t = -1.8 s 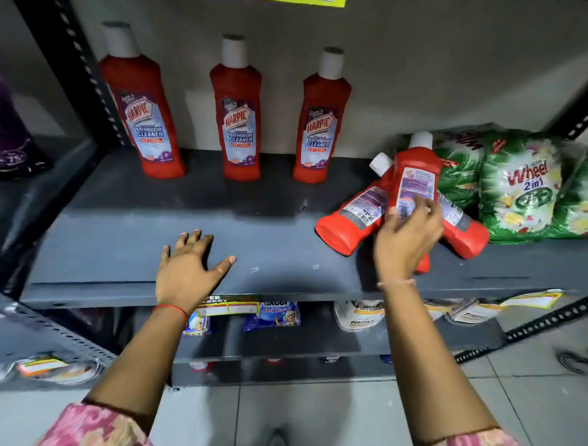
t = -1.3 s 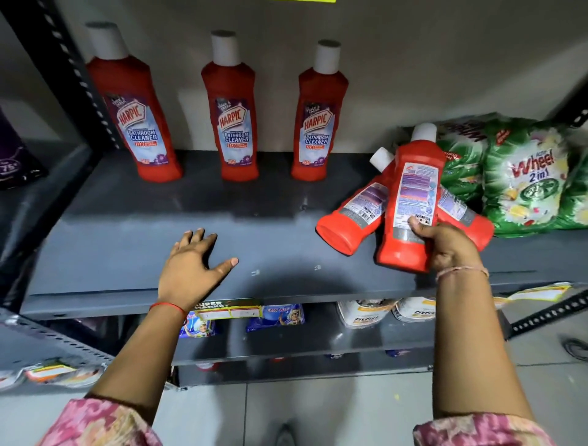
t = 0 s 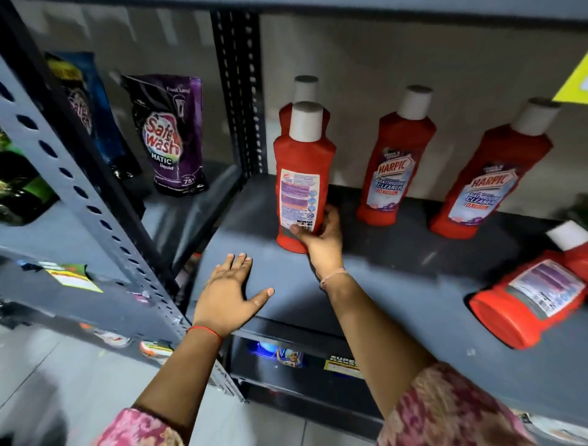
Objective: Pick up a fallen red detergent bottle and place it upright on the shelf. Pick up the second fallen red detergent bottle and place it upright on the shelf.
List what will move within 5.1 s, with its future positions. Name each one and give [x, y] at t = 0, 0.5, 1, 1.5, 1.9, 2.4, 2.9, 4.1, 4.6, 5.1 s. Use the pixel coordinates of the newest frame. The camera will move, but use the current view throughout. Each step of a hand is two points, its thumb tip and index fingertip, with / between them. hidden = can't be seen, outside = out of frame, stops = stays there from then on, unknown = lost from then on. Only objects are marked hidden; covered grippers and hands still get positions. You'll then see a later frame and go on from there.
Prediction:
red Harpic cleaner bottle: [302, 181] [300, 175] [294, 179] [293, 181] [294, 182] [292, 186] stops
red Harpic cleaner bottle: [579, 253] [579, 253] [579, 253] [579, 253] [579, 253] [579, 253] [579, 253] outside [413, 194] [405, 197]
left hand: [270, 288]/[249, 254] [265, 281]/[249, 251] [266, 280]/[248, 251] [266, 280]/[249, 252] [266, 279]/[249, 253] [291, 299]/[283, 274] [470, 341]/[445, 302] [427, 324]/[408, 286] [309, 294]/[296, 262] [312, 293]/[299, 259]
right hand: [286, 230]/[308, 206] [274, 228]/[328, 201] [275, 248]/[308, 218] [290, 248]/[296, 225] [292, 246]/[297, 225] [328, 293]/[359, 243] outside outside [390, 238]/[412, 220] [352, 248]/[416, 228]

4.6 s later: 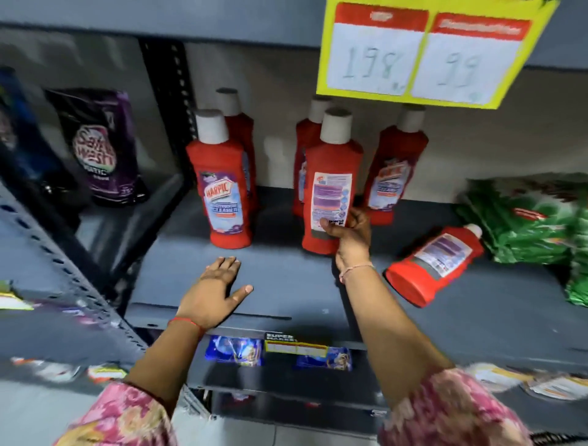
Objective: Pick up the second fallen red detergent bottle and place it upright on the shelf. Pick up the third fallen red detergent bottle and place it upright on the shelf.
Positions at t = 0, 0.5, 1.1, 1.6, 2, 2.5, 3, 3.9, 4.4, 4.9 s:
red Harpic cleaner bottle: [331, 186] [325, 189] [322, 190] [316, 194] stops
red Harpic cleaner bottle: [438, 262] [438, 262] [438, 262] [438, 262] [438, 262] [442, 260] [445, 260] [413, 202] [412, 199] [403, 202]
left hand: [249, 284]/[237, 257] [252, 283]/[240, 254] [252, 283]/[240, 255] [253, 283]/[240, 255] [252, 284]/[240, 256] [294, 292]/[285, 266] [325, 293]/[315, 266] stops
right hand: [318, 226]/[336, 209] [286, 238]/[340, 216] [289, 245]/[330, 224] [316, 253]/[316, 233] [320, 249]/[320, 229] [426, 249]/[451, 256] [431, 261]/[438, 259] [379, 249]/[439, 221] [368, 247]/[418, 235] [389, 261]/[392, 241]

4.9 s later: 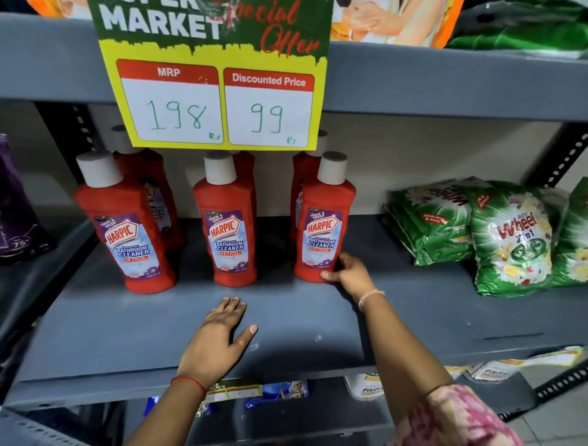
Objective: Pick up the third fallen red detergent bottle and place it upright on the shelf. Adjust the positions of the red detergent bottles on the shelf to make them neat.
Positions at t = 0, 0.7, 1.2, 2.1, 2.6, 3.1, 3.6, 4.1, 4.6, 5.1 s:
red Harpic cleaner bottle: [124, 228] [124, 228] [124, 228] [124, 228] [124, 228] [124, 228] [124, 228] [124, 228] [124, 228] [138, 225]
red Harpic cleaner bottle: [226, 223] [226, 223] [226, 223] [226, 223] [226, 223] [236, 220] [240, 263] [239, 270] [224, 280] [224, 280]
red Harpic cleaner bottle: [323, 221] [327, 228] [340, 260] [340, 264] [348, 277] stops
left hand: [254, 322]/[244, 294] [255, 326]/[246, 299] [255, 328]/[244, 300] [252, 326]/[242, 298] [168, 337]/[165, 309] [162, 334]/[156, 305] [162, 334]/[155, 307] [160, 333]/[152, 306] [94, 337]/[85, 316] [94, 333]/[88, 314]
right hand: [319, 280]/[321, 259] [323, 293]/[326, 266] [336, 338]/[337, 303] [333, 343]/[340, 304] [226, 352]/[240, 317] [235, 281]/[248, 256] [244, 333]/[250, 298] [242, 341]/[250, 307] [125, 375]/[125, 345] [149, 291]/[162, 268]

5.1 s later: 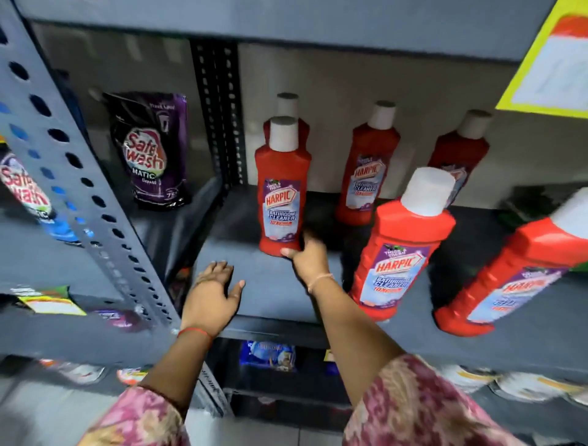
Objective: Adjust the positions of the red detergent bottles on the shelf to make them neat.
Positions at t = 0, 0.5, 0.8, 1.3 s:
red Harpic cleaner bottle: [282, 190] [276, 227] [276, 232] [276, 236]
right hand: [280, 252]/[289, 233] [280, 294]/[288, 264] [279, 299]/[288, 270] [281, 315]/[301, 271]

